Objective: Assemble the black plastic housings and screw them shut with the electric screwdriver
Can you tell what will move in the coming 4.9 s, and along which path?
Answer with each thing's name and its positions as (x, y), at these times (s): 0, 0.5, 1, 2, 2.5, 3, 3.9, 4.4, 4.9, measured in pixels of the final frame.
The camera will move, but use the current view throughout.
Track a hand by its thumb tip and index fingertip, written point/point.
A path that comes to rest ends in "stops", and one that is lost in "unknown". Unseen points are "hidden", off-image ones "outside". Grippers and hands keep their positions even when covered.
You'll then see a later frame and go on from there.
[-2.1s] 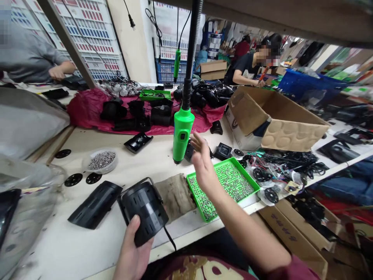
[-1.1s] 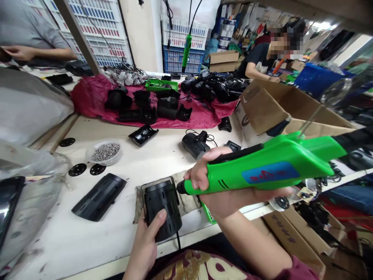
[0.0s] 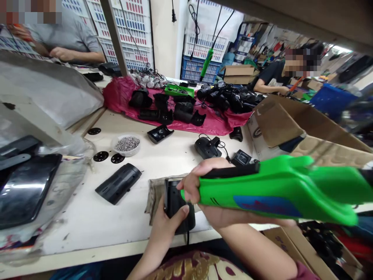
black plastic housing with bracket and cord: (178, 207) (177, 204) (165, 191) (173, 194) (172, 190) (170, 187) (173, 190) (170, 192) (157, 198)
green electric screwdriver: (268, 191) (244, 171) (279, 198) (250, 202) (341, 218) hidden (242, 209) (246, 203) (240, 149)
left hand: (185, 202)/(176, 191) (183, 200)/(176, 190) (168, 188)/(164, 185) (174, 191)/(170, 184) unknown
right hand: (260, 190)/(203, 174) (281, 188)/(201, 166) (297, 210)/(229, 180) (249, 190)/(204, 188) unknown

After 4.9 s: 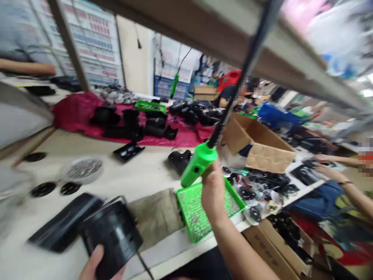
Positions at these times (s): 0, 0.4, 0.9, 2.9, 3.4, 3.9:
black plastic housing with bracket and cord: (121, 233) (107, 243) (110, 243) hidden hidden (114, 238)
green electric screwdriver: (198, 165) (178, 149) stops
right hand: (212, 177)/(201, 163) (161, 198)/(158, 201) (161, 199)/(159, 202) (143, 234)/(139, 233) (143, 237)/(141, 235) (143, 236)/(148, 232)

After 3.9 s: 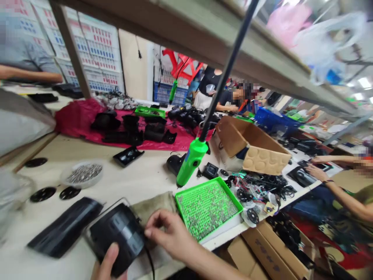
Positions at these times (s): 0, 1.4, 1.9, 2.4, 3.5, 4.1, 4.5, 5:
black plastic housing with bracket and cord: (118, 236) hidden hidden (127, 236) (130, 232) (131, 235) (125, 238) (131, 231)
green electric screwdriver: (191, 163) (177, 170) (173, 175) (187, 178) (215, 200) (194, 198) (218, 207) (202, 196)
right hand: (146, 234)/(150, 230) (186, 180)/(168, 168) (188, 168)/(159, 167) (168, 192)/(169, 174) (186, 221)/(177, 194) (174, 214)/(165, 199) (195, 230)/(180, 195) (177, 211)/(171, 198)

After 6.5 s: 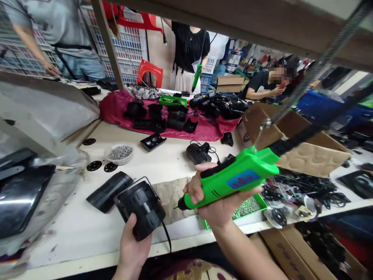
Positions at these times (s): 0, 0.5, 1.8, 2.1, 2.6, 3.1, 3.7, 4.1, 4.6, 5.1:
black plastic housing with bracket and cord: (140, 208) (145, 208) (147, 208) (147, 207) (148, 208) (147, 208) (152, 205) (147, 209) (138, 208) (140, 208)
green electric screwdriver: (230, 180) (227, 200) (224, 198) (216, 201) (243, 193) (239, 196) (212, 185) (269, 199) (227, 185) (205, 173)
left hand: (133, 208)/(140, 196) (143, 208)/(145, 200) (151, 207)/(147, 196) (153, 205)/(145, 196) (148, 209)/(145, 199) (149, 209)/(147, 199) (155, 203)/(153, 195) (147, 209)/(144, 199) (120, 212)/(144, 195) (122, 210)/(145, 193)
right hand: (266, 182)/(199, 170) (243, 202)/(183, 189) (247, 214)/(184, 187) (222, 194)/(181, 194) (265, 208)/(205, 183) (261, 214)/(201, 185) (231, 195)/(184, 184) (289, 212)/(219, 189) (249, 199)/(194, 181) (224, 181)/(185, 170)

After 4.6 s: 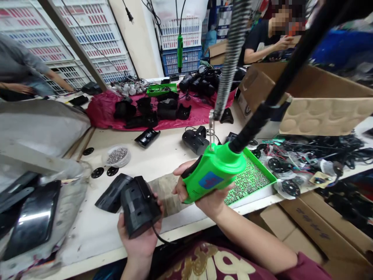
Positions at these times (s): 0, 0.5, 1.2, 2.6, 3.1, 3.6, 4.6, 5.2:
black plastic housing with bracket and cord: (140, 206) (142, 205) (146, 207) hidden hidden (151, 199) (151, 204) (139, 202)
green electric screwdriver: (211, 173) (189, 163) (214, 166) hidden hidden (178, 164) (213, 169) (196, 143)
left hand: (120, 214)/(144, 192) (123, 211)/(145, 191) (134, 212)/(140, 196) unknown
right hand: (236, 185)/(176, 175) (208, 168)/(170, 164) (189, 189)/(178, 164) unknown

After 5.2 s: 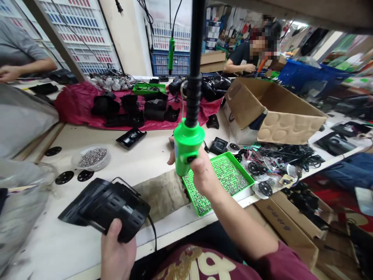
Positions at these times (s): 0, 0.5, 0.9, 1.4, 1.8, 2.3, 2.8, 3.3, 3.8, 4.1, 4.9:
black plastic housing with bracket and cord: (118, 211) (126, 220) (131, 213) (129, 213) (129, 213) (134, 210) (133, 209) stops
green electric screwdriver: (187, 147) (179, 140) (179, 128) stops
left hand: (122, 212)/(115, 201) (117, 224)/(117, 205) (122, 217)/(129, 197) (115, 215)/(125, 197) (115, 214)/(127, 197) (129, 212)/(130, 197) (127, 210)/(130, 196) (123, 205)/(127, 194) (121, 206)/(127, 194) (126, 207)/(125, 193) (123, 209)/(130, 196)
right hand: (194, 162)/(172, 144) (181, 153)/(174, 138) (192, 184)/(187, 186) (192, 181)/(190, 183) (191, 182)/(189, 184) (193, 185)/(190, 188) (196, 177)/(193, 179) (200, 183)/(197, 185) (196, 188)/(194, 190) (193, 189)/(194, 193) (165, 196)/(158, 197)

